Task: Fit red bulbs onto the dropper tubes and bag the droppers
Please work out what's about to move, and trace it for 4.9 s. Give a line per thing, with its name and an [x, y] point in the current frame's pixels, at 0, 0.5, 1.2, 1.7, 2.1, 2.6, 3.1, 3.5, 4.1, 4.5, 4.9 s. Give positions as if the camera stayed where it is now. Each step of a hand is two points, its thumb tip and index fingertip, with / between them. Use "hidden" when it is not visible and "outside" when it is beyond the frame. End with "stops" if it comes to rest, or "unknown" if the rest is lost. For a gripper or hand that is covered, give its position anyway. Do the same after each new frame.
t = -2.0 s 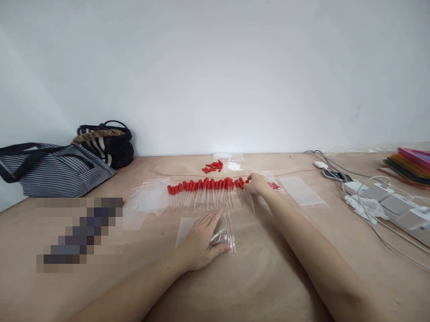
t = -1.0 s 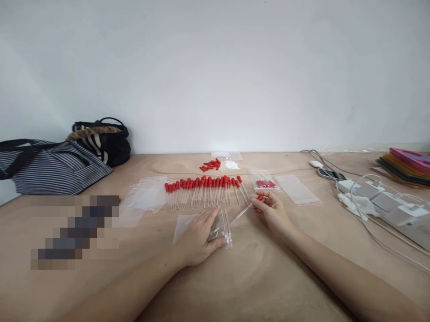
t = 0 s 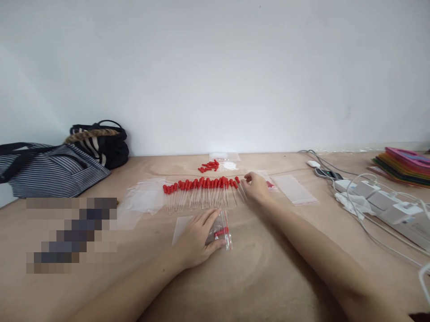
red-bulb dropper: [241, 191] [248, 184] [244, 210] [247, 209] [229, 223] [214, 232] hidden hidden hidden hidden hidden
red-bulb dropper: [239, 195] [239, 195] [239, 195] [239, 195] [239, 195] [239, 195] [246, 192] [239, 212] [219, 228] hidden hidden
left hand: [224, 241]/[222, 211] [217, 248]/[220, 222] [218, 242]/[220, 217] stops
right hand: [243, 181]/[244, 180] [241, 174]/[242, 172] [254, 199]/[255, 197] [259, 198]/[263, 195] [237, 220]/[242, 217] [242, 192]/[242, 190] [246, 187]/[245, 177] [243, 203]/[241, 200] [231, 227]/[227, 227] [235, 183]/[237, 179] [230, 185]/[230, 184]

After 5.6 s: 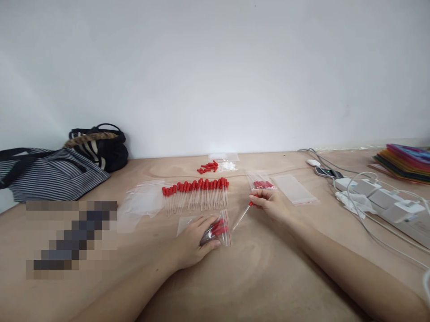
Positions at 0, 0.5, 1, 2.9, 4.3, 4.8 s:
red-bulb dropper: [243, 215] [239, 217] [225, 230] hidden hidden hidden
red-bulb dropper: [226, 194] [226, 194] [226, 194] hidden [225, 226] [218, 232]
right hand: [249, 197]/[250, 197] [246, 200]/[248, 202] [239, 222]/[243, 219] unknown

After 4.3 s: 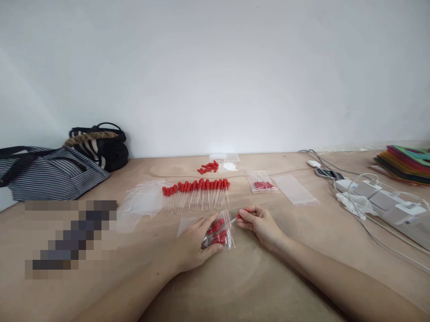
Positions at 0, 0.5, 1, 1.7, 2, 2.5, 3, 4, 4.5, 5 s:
clear zip bag: [207, 231] [207, 230] [208, 231] [221, 244] [275, 234] [248, 210] [244, 207] stops
red-bulb dropper: [226, 226] [218, 232] hidden hidden hidden hidden hidden hidden hidden hidden
left hand: [220, 246]/[221, 216] [220, 246]/[222, 216] [221, 246]/[223, 218] [227, 267]/[231, 227] [226, 264]/[235, 237] [242, 235]/[239, 228] [237, 222]/[238, 229] [238, 219]/[238, 226] stops
right hand: [238, 210]/[246, 211] [228, 230]/[226, 228] [223, 229]/[219, 232] [242, 232]/[242, 237] [289, 219]/[292, 218] [267, 222]/[268, 227] [252, 221]/[252, 218] [252, 215]/[242, 210] [256, 217]/[243, 212] [250, 216]/[243, 211]

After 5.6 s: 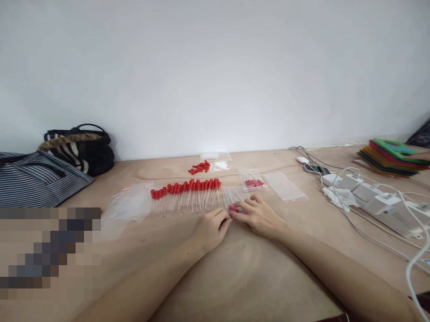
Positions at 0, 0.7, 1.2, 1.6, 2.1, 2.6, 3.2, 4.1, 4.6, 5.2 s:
left hand: [228, 218]/[230, 225] [228, 219]/[229, 223] [235, 219]/[241, 206] [234, 217]/[237, 213] [232, 218]/[239, 209] [234, 216]/[241, 209] [235, 218]/[238, 216] [230, 212]/[232, 217] [236, 223]/[238, 222] [233, 217]/[231, 223]
right hand: [240, 215]/[232, 213] [251, 221]/[246, 204] [245, 214]/[243, 211] [243, 216]/[241, 207] [246, 214]/[236, 208] [247, 215]/[239, 207] [240, 217]/[236, 206] [253, 209]/[246, 204] [242, 207]/[245, 194] [254, 218]/[248, 214]

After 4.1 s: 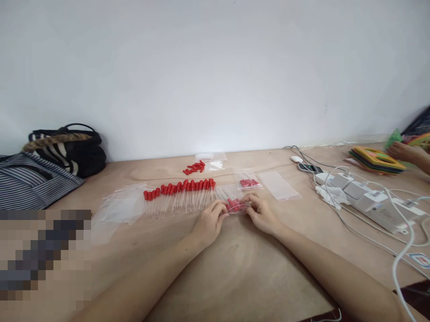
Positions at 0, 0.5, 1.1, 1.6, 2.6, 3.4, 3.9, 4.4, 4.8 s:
left hand: [224, 213]/[226, 218] [231, 224]/[232, 223] [228, 218]/[226, 224] [229, 214]/[229, 217] [223, 211]/[223, 215] [233, 217]/[229, 207] [225, 211]/[227, 214] [226, 210]/[232, 208] [225, 210]/[233, 209]
right hand: [247, 209]/[240, 204] [237, 208]/[240, 194] [248, 219]/[243, 215] [248, 214]/[244, 213] [246, 209]/[243, 210] [239, 209]/[236, 211] [238, 211]/[238, 213] stops

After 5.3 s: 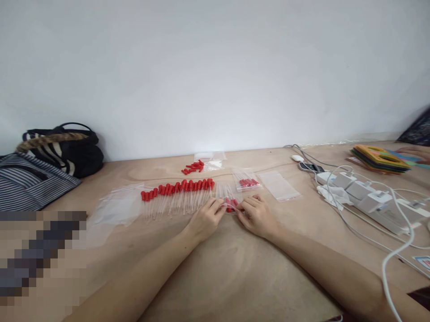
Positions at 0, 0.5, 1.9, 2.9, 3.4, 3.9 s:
right hand: [239, 209]/[240, 213] [237, 209]/[234, 205] [240, 212]/[229, 206] [244, 211]/[234, 207] [245, 208]/[242, 210] [243, 212]/[240, 213]

